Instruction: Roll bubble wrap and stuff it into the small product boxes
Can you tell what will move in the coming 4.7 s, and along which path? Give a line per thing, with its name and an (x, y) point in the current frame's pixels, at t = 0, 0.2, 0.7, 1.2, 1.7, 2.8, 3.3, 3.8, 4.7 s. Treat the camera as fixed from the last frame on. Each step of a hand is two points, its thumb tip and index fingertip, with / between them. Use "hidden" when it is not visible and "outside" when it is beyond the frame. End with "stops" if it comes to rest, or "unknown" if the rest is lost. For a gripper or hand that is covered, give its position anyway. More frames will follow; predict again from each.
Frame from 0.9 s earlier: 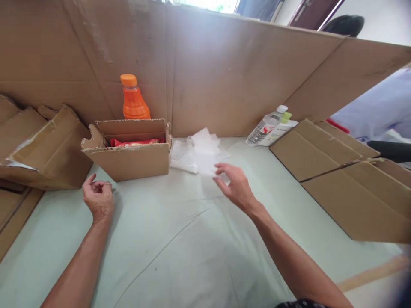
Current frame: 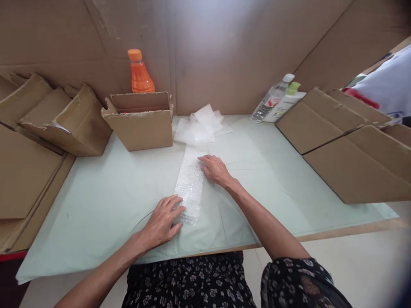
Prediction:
cardboard box with red snack packets: (141, 124) (141, 124) (141, 124) (141, 124) (141, 124) (141, 124) (141, 124) (141, 124) (154, 171)
long bubble wrap strip: (191, 184) (189, 186) (187, 188) (190, 185) (187, 186) (187, 208) (184, 207) (200, 195) (148, 153)
left hand: (178, 220)/(186, 211) (176, 217)/(183, 218) (171, 210)/(176, 205) (175, 203)/(174, 187) (176, 214)/(182, 201) (177, 213)/(179, 201) (176, 206)/(167, 191) (156, 152)/(157, 137) (119, 193)/(132, 187)
right hand: (202, 165)/(196, 158) (200, 159)/(196, 153) (196, 214)/(189, 215) (204, 206)/(203, 195) (196, 210)/(190, 207) (197, 214)/(191, 204) (194, 212)/(189, 205) (198, 194)/(198, 196) (160, 152)/(164, 156)

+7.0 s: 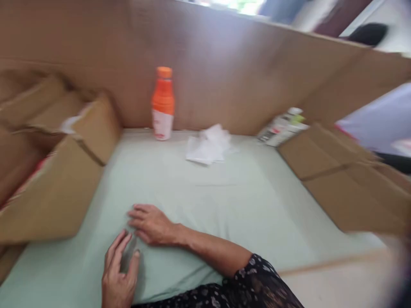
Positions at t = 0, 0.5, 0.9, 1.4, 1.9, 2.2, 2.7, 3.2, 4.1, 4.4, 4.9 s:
cardboard box with red and orange snack packets: (360, 197) outside (406, 227) (267, 222) (215, 177) (182, 162) (179, 162) (184, 165) (166, 135) stops
long bubble wrap strip: (203, 151) (203, 151) (203, 151) (203, 151) (203, 151) (203, 151) (227, 151) (249, 182) (244, 184) (235, 190) (229, 228)
left hand: (136, 248)/(130, 232) (174, 235)/(177, 225) (182, 233)/(182, 221) (185, 244)/(178, 218) (168, 203)/(158, 193) (159, 191)/(148, 187) (158, 191)/(148, 189) (158, 189)/(151, 186) (164, 197)/(159, 188) (197, 226)/(196, 217) (209, 245)/(210, 241)
right hand: (137, 233)/(130, 225) (351, 179)/(358, 176) (365, 225)/(354, 224) (307, 227)/(297, 219) (225, 195)/(214, 193) (218, 183)/(210, 180) (233, 165)/(231, 165) (232, 196)/(229, 183) (222, 190)/(219, 180) (237, 189)/(235, 183) (246, 216)/(243, 208)

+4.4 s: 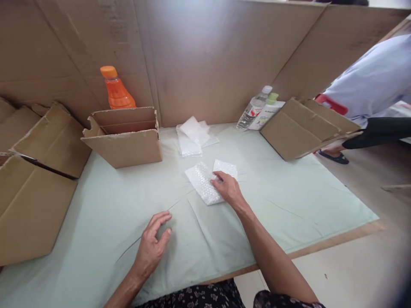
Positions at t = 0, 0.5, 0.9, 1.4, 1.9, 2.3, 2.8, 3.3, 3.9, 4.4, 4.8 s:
cardboard box with red and orange snack packets: (127, 139) (127, 139) (127, 139) (127, 139) (127, 139) (127, 139) (127, 139) (127, 139) (131, 140) (135, 201) (137, 198)
long bubble wrap strip: (211, 181) (201, 222) (182, 229) (168, 199) (164, 204) (163, 202) (165, 214) (165, 230) (201, 207) (181, 176) (129, 210)
left hand: (168, 226)/(170, 216) (178, 243)/(181, 239) (167, 259)/(172, 259) (157, 221)/(155, 206) (155, 239)/(160, 222) (157, 232)/(158, 217) (150, 228)/(147, 212) (159, 232)/(152, 210) (118, 148)/(124, 147) (84, 239)/(95, 231) (80, 238)/(87, 232)
right hand: (213, 180)/(212, 174) (219, 207)/(218, 199) (193, 178)/(191, 172) (192, 219)/(189, 208) (174, 229)/(167, 225) (174, 231)/(166, 225) (172, 233)/(165, 225) (170, 235)/(170, 214) (204, 206)/(205, 206) (158, 187)/(161, 180) (131, 209)/(133, 211)

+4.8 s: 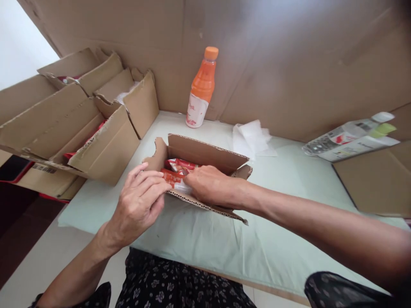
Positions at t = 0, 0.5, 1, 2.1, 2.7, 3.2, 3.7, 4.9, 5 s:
cardboard box with red and orange snack packets: (196, 178) (198, 177) (223, 168) (155, 109) stops
cardboard box with white carton: (378, 178) (378, 178) (378, 178) (378, 178) outside outside (323, 245) (199, 125) (199, 125)
long bubble wrap strip: (185, 186) (197, 189) (222, 180) hidden hidden hidden hidden hidden hidden
left hand: (161, 190)/(172, 188) (149, 192)/(144, 175) (188, 204)/(180, 181) (165, 155)/(158, 141) (199, 208)/(209, 196) (206, 212)/(209, 199) (229, 223)/(226, 200) (184, 149)/(173, 136) (184, 149)/(173, 135)
right hand: (193, 185)/(190, 187) (251, 205)/(249, 194) (236, 188)/(238, 186) (172, 171)/(171, 162) outside outside (349, 285)/(334, 262) (256, 147)/(254, 145) (264, 145)/(259, 144)

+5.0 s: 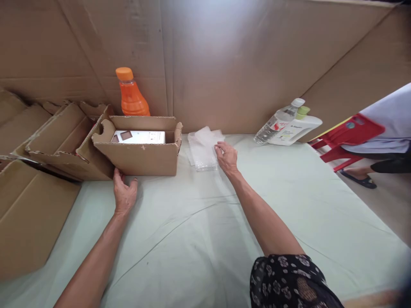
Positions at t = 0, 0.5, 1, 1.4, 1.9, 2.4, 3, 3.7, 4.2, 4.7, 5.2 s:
short clear bubble wrap sheet: (207, 141) (207, 189) (182, 230) (183, 232) (222, 161) (201, 139) stops
white bubble wrap sheet: (203, 157) (203, 157) (203, 157) (205, 148) (249, 204) (242, 214) (183, 248) (182, 245) (180, 240) (188, 251) (182, 258)
left hand: (136, 177)/(119, 165) (164, 223)/(158, 201) (166, 232)/(161, 211) (169, 232)/(172, 221) (215, 161)/(223, 153) (204, 207)/(199, 190) (163, 261)/(166, 232) (163, 259)/(169, 240) (164, 271)/(170, 244) (171, 252)/(176, 238) (173, 258)/(175, 238)
right hand: (215, 148)/(212, 148) (208, 215)/(203, 215) (206, 190)/(201, 186) (215, 166)/(211, 166) (266, 233)/(260, 228) (248, 247)/(243, 246) (188, 276)/(183, 275) (193, 233)/(188, 220) (188, 267)/(178, 257) (192, 256)/(191, 241) (188, 257)/(186, 252)

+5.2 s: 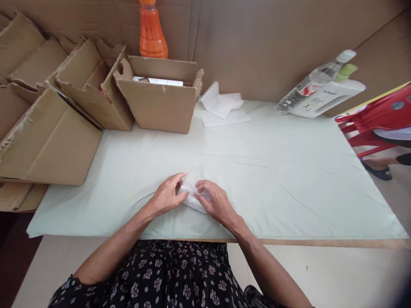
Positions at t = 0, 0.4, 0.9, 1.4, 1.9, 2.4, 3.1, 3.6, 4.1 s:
cardboard box with white carton: (160, 96) (160, 96) (167, 96) (158, 137) (157, 137) (156, 135) (169, 132) (109, 154) (76, 142)
white bubble wrap sheet: (193, 193) (193, 194) (220, 175) (212, 122) (201, 130) (196, 130) (197, 116) (133, 121) (89, 107)
left hand: (185, 192)/(188, 180) (185, 187)/(189, 183) (152, 95)/(158, 95) (149, 162)/(159, 166) (151, 164)/(158, 166) (152, 165)/(159, 166) (147, 163)/(138, 148) (118, 203)/(94, 190) (115, 191)/(79, 182)
right hand: (197, 193)/(196, 190) (200, 194)/(194, 185) (228, 170)/(224, 165) (220, 116)/(218, 110) (193, 125)/(191, 124) (189, 123)/(184, 120) (199, 150)/(202, 140) (151, 148)/(150, 133) unknown

